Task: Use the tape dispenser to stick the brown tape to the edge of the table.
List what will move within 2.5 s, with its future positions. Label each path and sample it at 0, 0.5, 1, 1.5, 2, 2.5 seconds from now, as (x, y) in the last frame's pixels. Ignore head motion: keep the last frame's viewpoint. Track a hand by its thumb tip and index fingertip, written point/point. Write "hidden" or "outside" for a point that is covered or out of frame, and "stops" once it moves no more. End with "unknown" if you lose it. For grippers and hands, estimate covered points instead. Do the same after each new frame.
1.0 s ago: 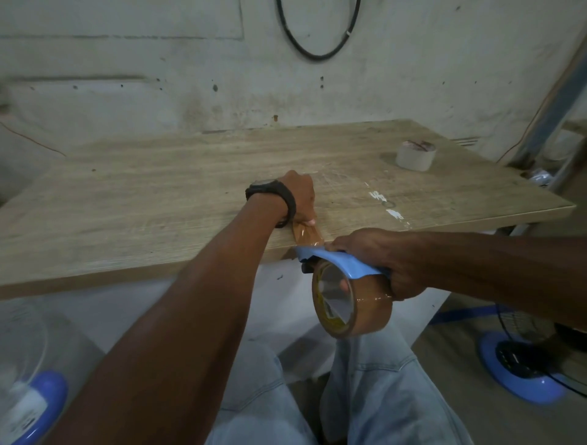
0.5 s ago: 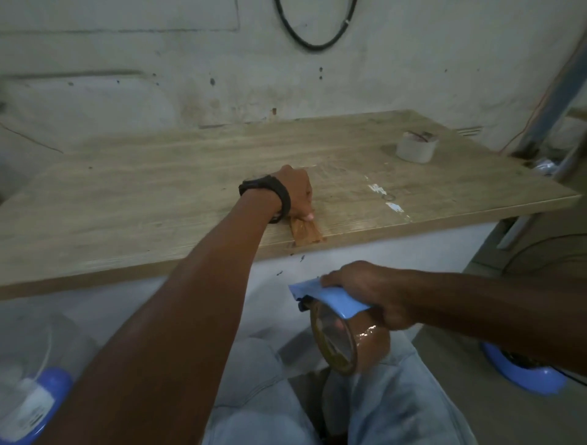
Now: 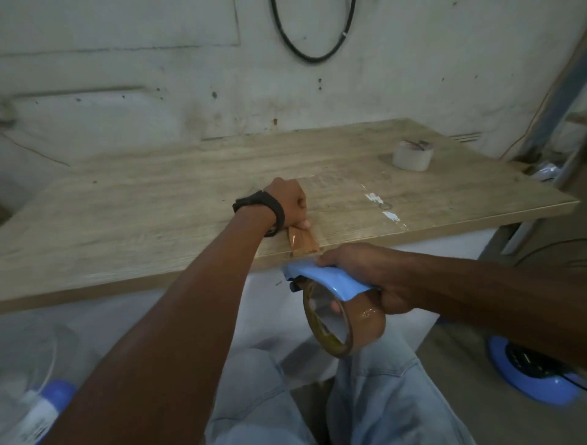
blue tape dispenser with brown tape roll: (338, 305) (322, 207) (315, 167) (316, 176) stops
left hand: (310, 225)/(300, 217) (286, 211)/(283, 211) (254, 183)/(253, 182) (248, 178)/(248, 175) (252, 175)/(253, 175) (250, 178)/(252, 179)
right hand: (313, 264)/(316, 283) (309, 192)/(310, 198) (304, 187)/(314, 188) (308, 209)/(309, 204) (303, 199)/(306, 193) (302, 201)/(298, 187)

